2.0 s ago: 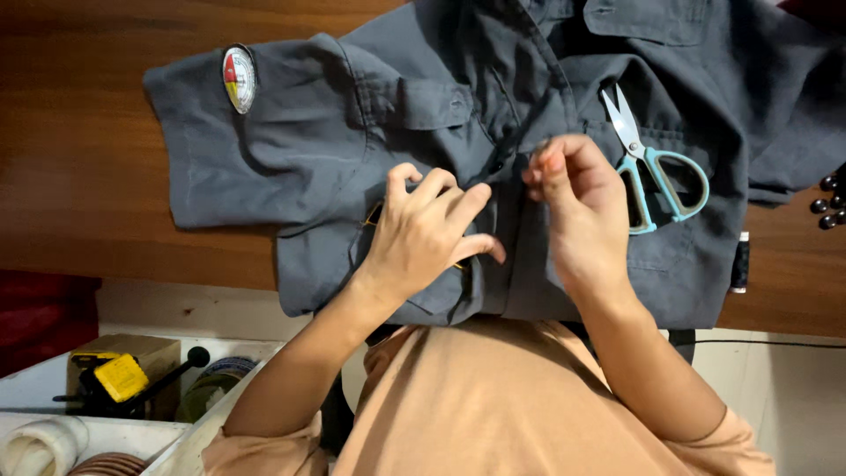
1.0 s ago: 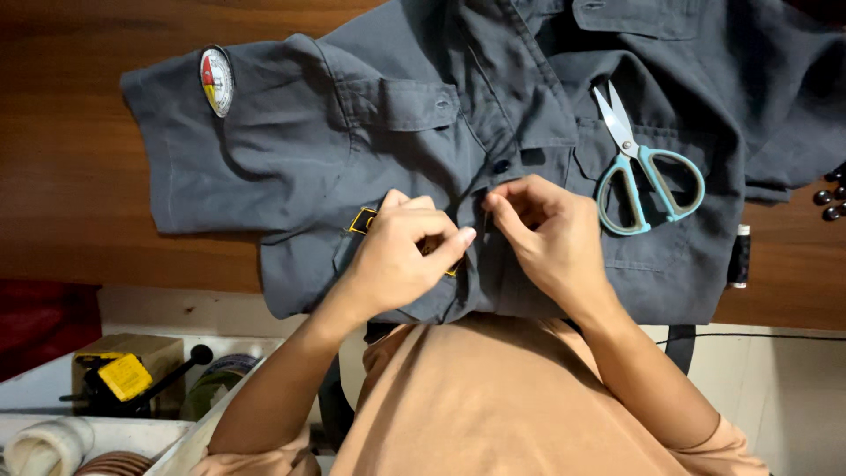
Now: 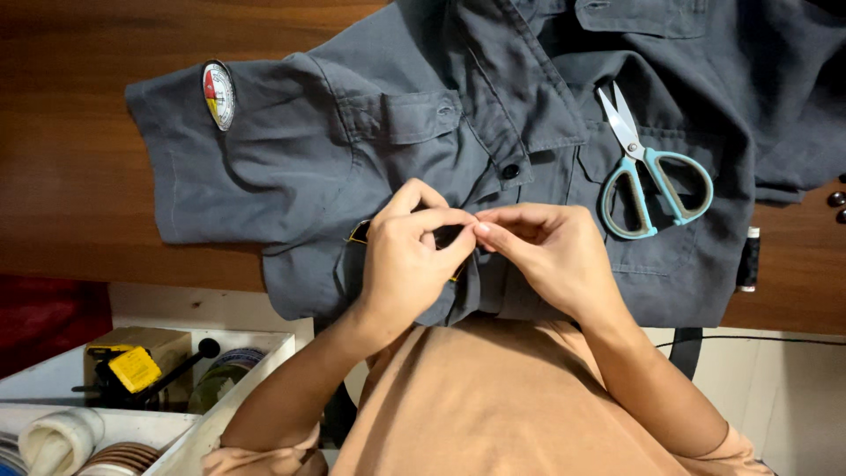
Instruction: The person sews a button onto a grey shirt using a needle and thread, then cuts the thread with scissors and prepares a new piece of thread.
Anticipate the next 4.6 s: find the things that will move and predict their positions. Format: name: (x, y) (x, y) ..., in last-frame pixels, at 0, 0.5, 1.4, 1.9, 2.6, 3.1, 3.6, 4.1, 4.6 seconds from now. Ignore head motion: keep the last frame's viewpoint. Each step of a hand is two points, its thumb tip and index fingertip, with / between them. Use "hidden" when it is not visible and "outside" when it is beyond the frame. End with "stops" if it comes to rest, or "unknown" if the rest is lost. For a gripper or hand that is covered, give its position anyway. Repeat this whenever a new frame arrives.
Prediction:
left hand: (473, 227)/(470, 216) (468, 229)/(461, 224) (457, 230)/(450, 231) (455, 226)/(447, 230) (428, 215)/(432, 195) (469, 228)/(467, 216) (464, 229)/(460, 220) (465, 230)/(461, 222) (459, 225)/(455, 221)
right hand: (487, 226)/(478, 217) (498, 214)/(492, 220) (489, 220)/(488, 201) (491, 224)/(498, 216) (493, 222)/(501, 214) (490, 223)/(496, 214) (493, 220)/(500, 213) (488, 224)/(489, 212) (492, 229)/(489, 212)

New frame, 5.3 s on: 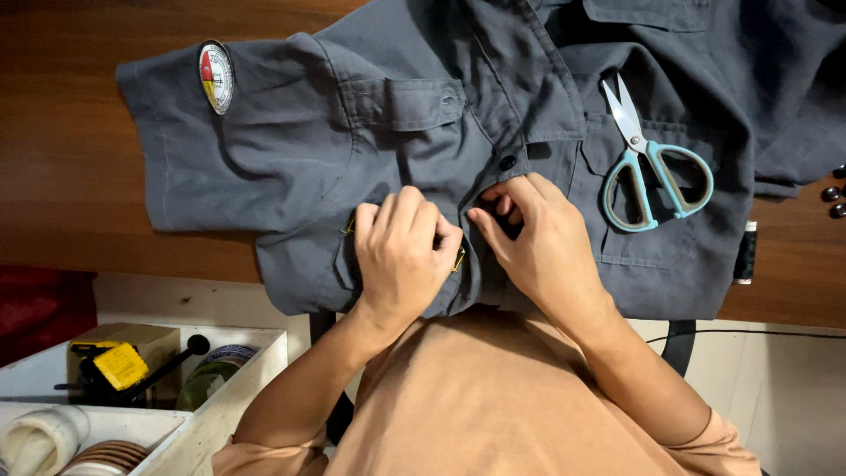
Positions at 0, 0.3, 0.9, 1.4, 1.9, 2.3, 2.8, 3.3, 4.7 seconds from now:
grey short-sleeved shirt: (508, 163) (509, 162) (512, 162) (529, 173) (529, 173) (529, 173) (529, 173) (521, 164) (502, 164)
light blue scissors: (638, 147) (638, 147) (638, 147) (638, 147) (654, 169) (671, 191) (608, 251) (535, 277) (491, 263)
left hand: (439, 213)/(431, 227) (419, 213)/(411, 226) (400, 212)/(392, 221) (501, 246)/(515, 221) (632, 262)/(646, 210) (656, 272)/(697, 236) (541, 270)/(541, 258) (481, 230)/(480, 207) (458, 228)/(455, 223)
right hand: (472, 215)/(488, 197) (474, 214)/(490, 198) (494, 203)/(499, 196) (543, 208)/(542, 196) (647, 225)/(687, 185) (652, 247)/(694, 189) (602, 287)/(586, 247) (557, 279)/(512, 303) (484, 278)/(501, 310)

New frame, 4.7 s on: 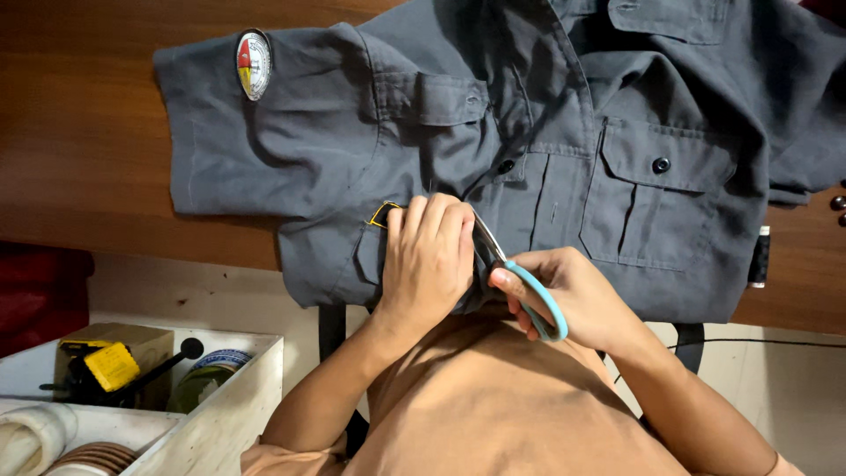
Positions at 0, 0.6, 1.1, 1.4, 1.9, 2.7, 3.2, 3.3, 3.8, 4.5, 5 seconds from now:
grey short-sleeved shirt: (513, 165) (512, 167) (512, 166) (537, 184) stops
light blue scissors: (501, 260) (502, 260) (500, 259) (540, 255) (639, 228) (650, 236) stops
sewing needle with black thread: (431, 186) (431, 186) (431, 186) (425, 181) (415, 170) (651, 170) (782, 273) (804, 285) (834, 278) (786, 264) (801, 257)
left hand: (470, 225)/(468, 220) (470, 226)/(465, 220) (468, 226)/(467, 219) (451, 213)/(452, 211) (419, 176)/(433, 175) (704, 182)/(718, 184) outside outside outside outside outside
right hand: (494, 275)/(510, 307) (491, 275)/(517, 309) (487, 273)/(517, 304) (538, 281)/(527, 290) (616, 250)/(661, 218) (725, 294)/(706, 283) (774, 315)/(775, 299) (800, 323)/(823, 295) (842, 303)/(835, 285) outside outside

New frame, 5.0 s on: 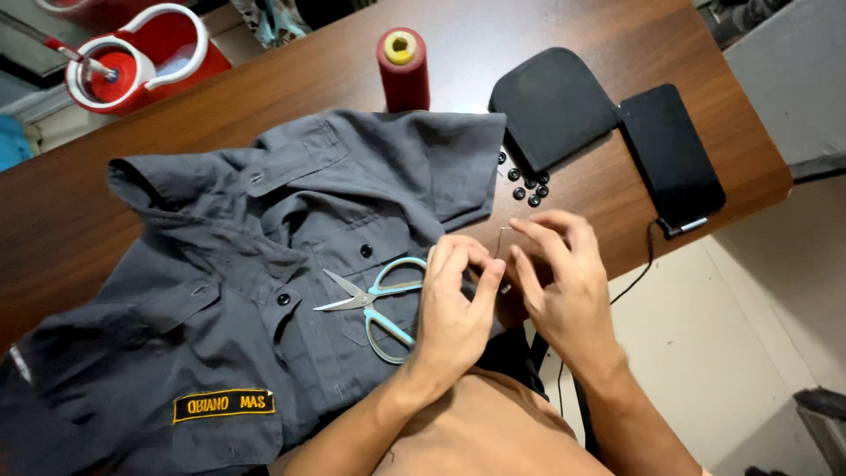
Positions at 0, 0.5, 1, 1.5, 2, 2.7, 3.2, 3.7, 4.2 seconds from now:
grey short-sleeved shirt: (284, 307) (284, 307) (284, 307) (282, 304) (274, 300) stops
left hand: (496, 263)/(488, 265) (405, 307)/(400, 312) (271, 367)/(256, 348) (287, 351)/(245, 311) (262, 297)/(251, 285) (226, 266)/(213, 271) (244, 269)/(229, 273) (230, 276)/(213, 279) (219, 280)/(203, 280)
right hand: (514, 250)/(517, 220) (414, 303)/(403, 267) (327, 339)/(314, 316) (318, 312)/(299, 293) (289, 282)/(286, 270) (275, 282)/(272, 262) (240, 283)/(256, 256) (239, 275)/(223, 242) (282, 238)/(292, 236)

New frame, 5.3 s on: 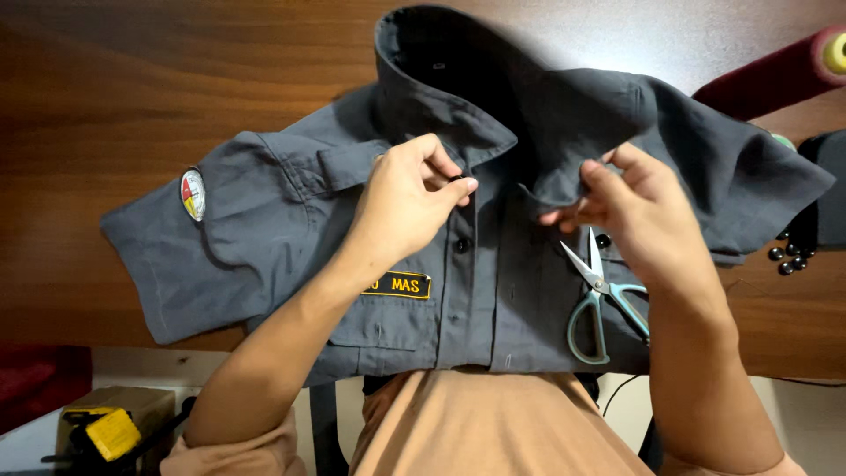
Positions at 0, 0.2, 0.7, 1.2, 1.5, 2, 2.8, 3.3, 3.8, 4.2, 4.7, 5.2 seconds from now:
grey short-sleeved shirt: (476, 235) (479, 236) (476, 235) (476, 233) (475, 234) (474, 240) (475, 240) (474, 239) (471, 238) (465, 218) stops
left hand: (471, 180)/(451, 182) (491, 184)/(477, 185) (479, 179)/(481, 176) (482, 182)/(484, 183) (479, 188)/(487, 183) (476, 190)/(483, 185) (485, 194)/(486, 195) (470, 187)/(463, 196) (470, 169)/(458, 165) (460, 102)/(446, 105) (450, 134)/(441, 84) (458, 195)/(449, 193)
right hand: (586, 160)/(577, 171) (537, 190)/(546, 196) (522, 189)/(520, 194) (504, 187)/(508, 182) (498, 189)/(514, 198) (511, 193)/(501, 197) (495, 197)/(496, 190) (481, 204)/(487, 200) (500, 203)/(510, 179) (505, 240)/(512, 183) (519, 256)/(511, 232) (469, 205)/(487, 185)

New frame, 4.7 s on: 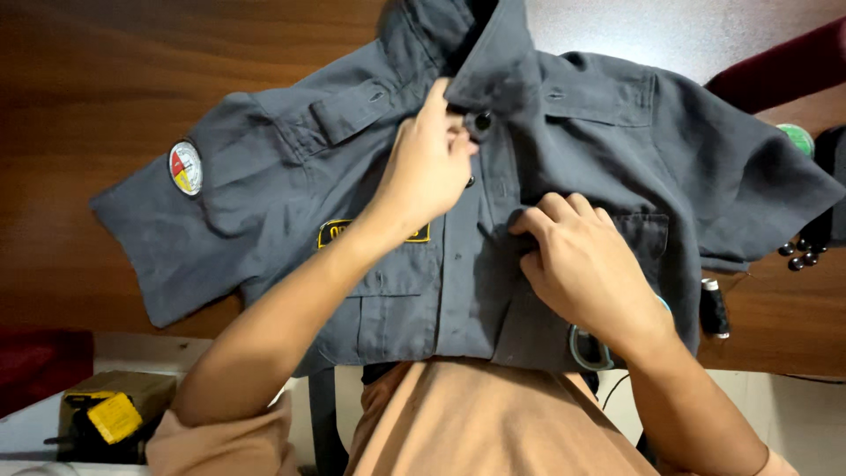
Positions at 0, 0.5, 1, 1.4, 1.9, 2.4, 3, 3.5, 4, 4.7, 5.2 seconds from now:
left hand: (464, 131)/(457, 80) (469, 193)/(460, 190) (472, 194)/(475, 188) (473, 194)/(474, 189) (467, 185)/(471, 183) (476, 185)/(472, 187) (474, 193)/(468, 178) (485, 260)/(460, 173) (510, 246)/(463, 118) (487, 314)/(473, 249) (509, 292)/(483, 232)
right hand: (529, 257)/(521, 232) (480, 204)/(499, 184) (496, 197)/(496, 197) (497, 195)/(491, 195) (482, 196)/(485, 197) (477, 203)/(490, 202) (489, 195)/(489, 202) (508, 234)/(510, 195) (506, 265)/(530, 207) (503, 327)/(529, 264) (508, 304)/(530, 247)

